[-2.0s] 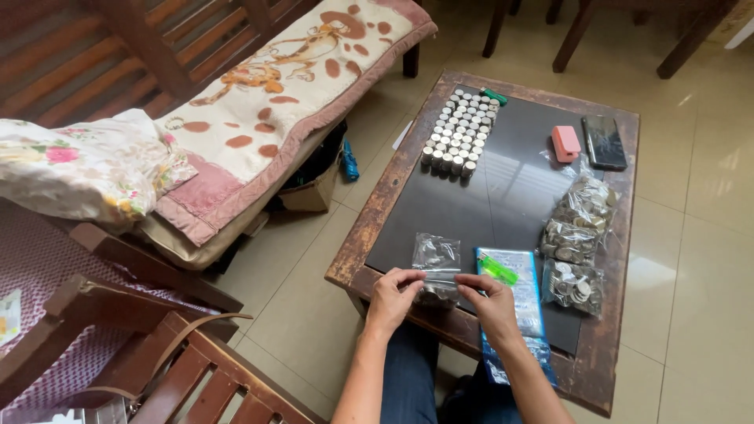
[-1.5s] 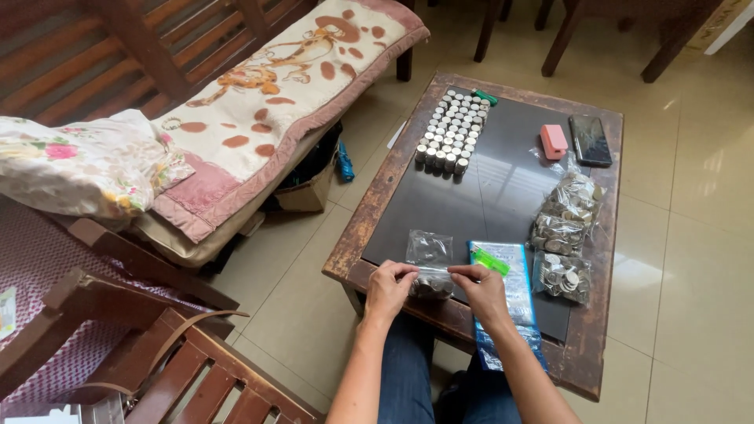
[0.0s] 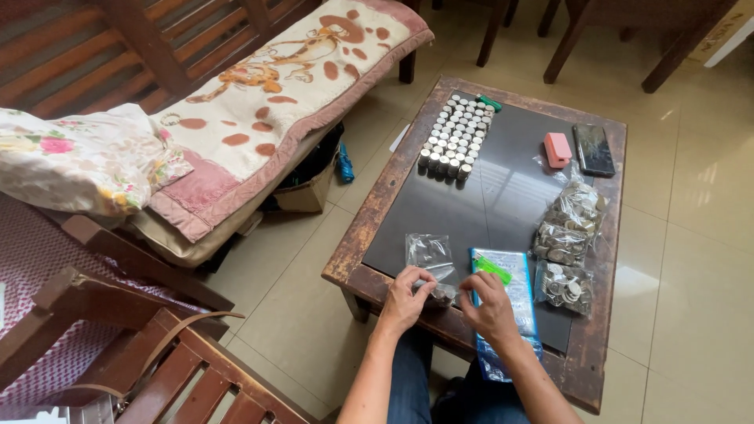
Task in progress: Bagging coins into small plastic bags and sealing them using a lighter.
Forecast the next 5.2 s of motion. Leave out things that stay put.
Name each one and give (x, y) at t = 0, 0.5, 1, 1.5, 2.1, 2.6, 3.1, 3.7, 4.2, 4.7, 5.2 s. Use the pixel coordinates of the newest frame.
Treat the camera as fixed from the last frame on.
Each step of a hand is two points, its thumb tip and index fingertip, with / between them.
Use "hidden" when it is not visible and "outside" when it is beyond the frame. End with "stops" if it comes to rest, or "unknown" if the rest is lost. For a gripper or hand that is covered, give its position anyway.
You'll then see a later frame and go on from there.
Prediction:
left hand: (436, 283)/(435, 282) (432, 285)/(433, 284) (431, 289)/(428, 287) (399, 283)/(394, 283) (434, 286)/(432, 281) (433, 266)/(434, 267) (442, 256)/(444, 256) (436, 249)/(436, 255) (431, 249)/(432, 256) (434, 253)/(433, 258) (437, 254)/(436, 259)
right hand: (464, 290)/(462, 290) (438, 288)/(438, 279) (436, 285)/(437, 287) (439, 284)/(438, 288) (439, 285)/(440, 286) (440, 280)/(442, 279) (447, 272)/(446, 271) (445, 271)/(446, 272) (453, 288)/(453, 298) (487, 270)/(491, 259) (478, 269)/(476, 264)

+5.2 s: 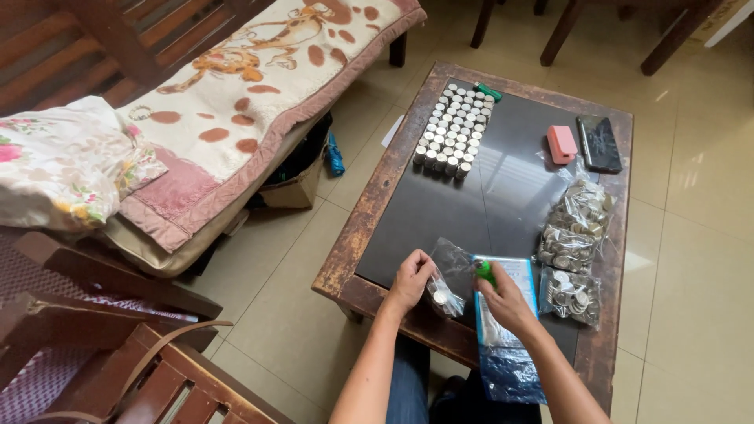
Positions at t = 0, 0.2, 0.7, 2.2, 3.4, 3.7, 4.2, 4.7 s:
right hand: (479, 280)/(476, 275) (462, 266)/(460, 276) (453, 263)/(455, 286) (452, 270)/(455, 290) (456, 278)/(458, 298) (459, 279)/(459, 300) (452, 277)/(456, 295) (458, 280)/(462, 298)

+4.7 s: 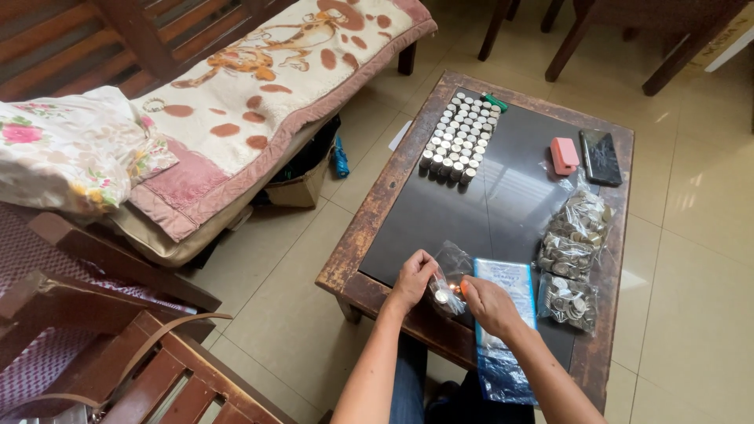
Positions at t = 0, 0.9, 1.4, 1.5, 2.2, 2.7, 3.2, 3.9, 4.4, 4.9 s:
clear plastic bag of coins: (445, 296) (447, 296) (443, 293) (443, 292) (443, 292) (439, 291) (431, 288) (460, 304) (473, 299) (464, 300)
bright green lighter: hidden hidden (468, 307) (473, 306) (465, 289) (452, 286) (449, 289) (521, 287) (563, 320) (525, 332)
left hand: (438, 263)/(438, 270) (438, 263)/(438, 269) (431, 261)/(432, 268) (434, 267)/(434, 255) (444, 269)/(442, 265) (440, 269)/(437, 265) (405, 261)/(417, 250) (419, 294)/(478, 281) (477, 284)/(490, 288) (466, 276)/(477, 286)
right hand: (462, 281)/(465, 299) (468, 282)/(468, 297) (460, 307)/(460, 301) (460, 302)/(460, 303) (448, 290)/(452, 283) (439, 288)/(446, 278) (451, 291)/(450, 294) (491, 286)/(493, 291) (575, 306)/(544, 303) (532, 311)/(514, 339)

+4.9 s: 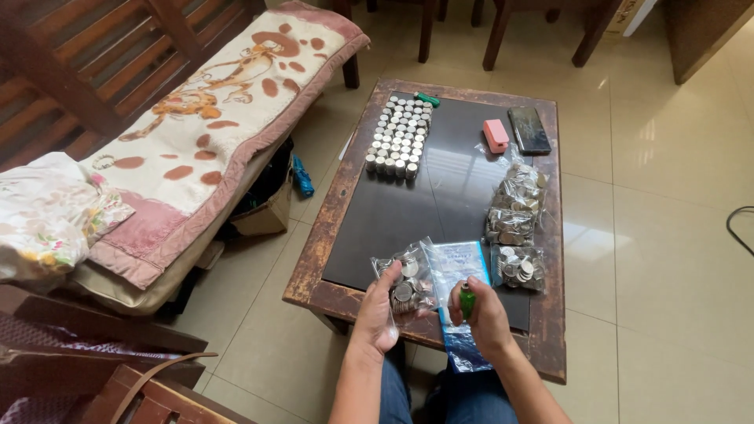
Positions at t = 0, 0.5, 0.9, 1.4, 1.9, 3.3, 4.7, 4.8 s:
bright green lighter: (467, 302) (456, 296) (452, 294) (449, 297) (450, 309) stops
right hand: (469, 282)/(458, 310) (457, 285)/(450, 311) (457, 279)/(445, 308) (454, 282)/(441, 309) (454, 292)/(446, 319) stops

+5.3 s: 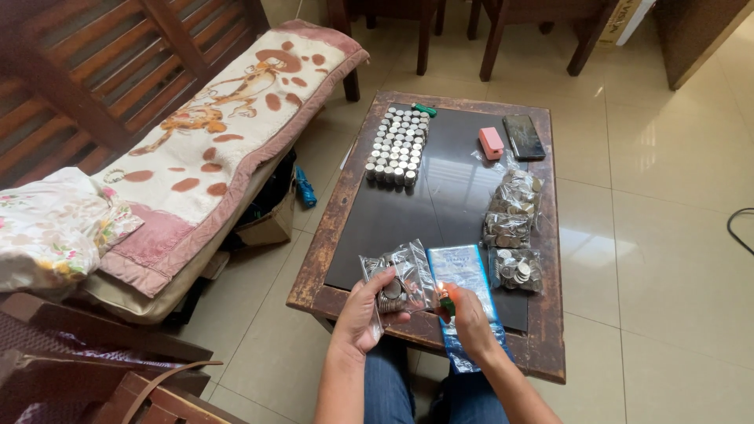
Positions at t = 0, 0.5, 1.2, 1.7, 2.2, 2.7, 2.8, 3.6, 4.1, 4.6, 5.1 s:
clear plastic bag of coins: (397, 283) (395, 280) (400, 283) (404, 302) (407, 309) (407, 312) (406, 310) (408, 312) (408, 310) (406, 308) (402, 302)
bright green lighter: (447, 304) (448, 317) (466, 293) (460, 284) (451, 279) (467, 269) (453, 282) (449, 286) (447, 288) (447, 290) (442, 292)
left hand: (395, 268)/(407, 277) (392, 267)/(400, 277) (399, 273)/(399, 278) (404, 288)/(404, 290) (401, 287)/(398, 295) (403, 294)/(397, 301) (401, 292)/(395, 301) (401, 293)/(405, 299) (402, 290)/(407, 297) (400, 288)/(403, 294) (396, 282)/(411, 293)
right hand: (450, 283)/(442, 314) (451, 294)/(442, 328) (444, 291)/(441, 288) (469, 258)/(451, 287) (456, 258)/(445, 286) (451, 258)/(448, 278) (462, 260)/(444, 275) (453, 268)/(442, 290) (453, 265)/(447, 291) (455, 271)/(440, 291) (452, 268)/(437, 292)

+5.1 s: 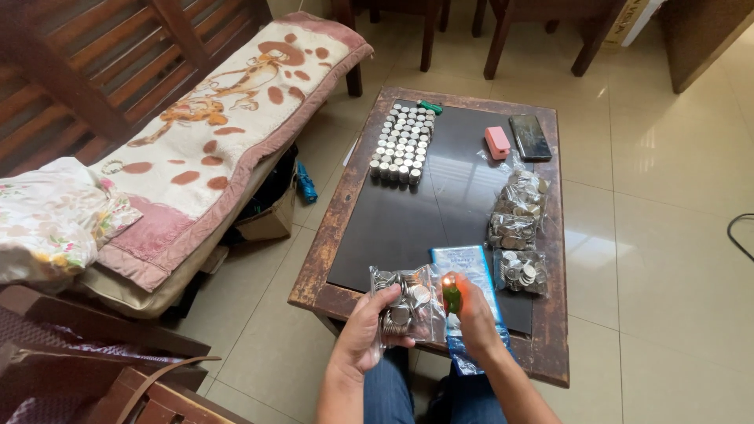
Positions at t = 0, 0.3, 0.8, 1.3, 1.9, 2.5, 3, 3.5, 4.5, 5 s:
clear plastic bag of coins: (408, 305) (402, 291) (410, 282) (403, 285) (395, 274) (395, 274) (395, 274) (395, 274) hidden hidden
bright green lighter: (451, 297) (457, 265) hidden hidden hidden (459, 267) (459, 267) (459, 267) (459, 267) hidden
empty clear plastic bag: hidden hidden hidden hidden (390, 244) (403, 225) (397, 232) (401, 229) (387, 229) (398, 223)
left hand: (402, 285)/(417, 296) (398, 280)/(408, 282) (392, 266)/(421, 268) (391, 274)/(409, 271) (366, 228)/(374, 222) (382, 233)/(387, 242) (386, 215)/(393, 213) (394, 222)/(399, 229) (378, 218)/(367, 222) (388, 210)/(378, 210)
right hand: (458, 271)/(443, 295) (462, 274)/(453, 264) (432, 253)/(429, 256) (413, 261)/(415, 263) (409, 273)/(411, 278) (399, 260)/(402, 259) (408, 223)/(409, 218) (402, 223)/(412, 204) (420, 196)/(414, 197) (407, 186)/(420, 182)

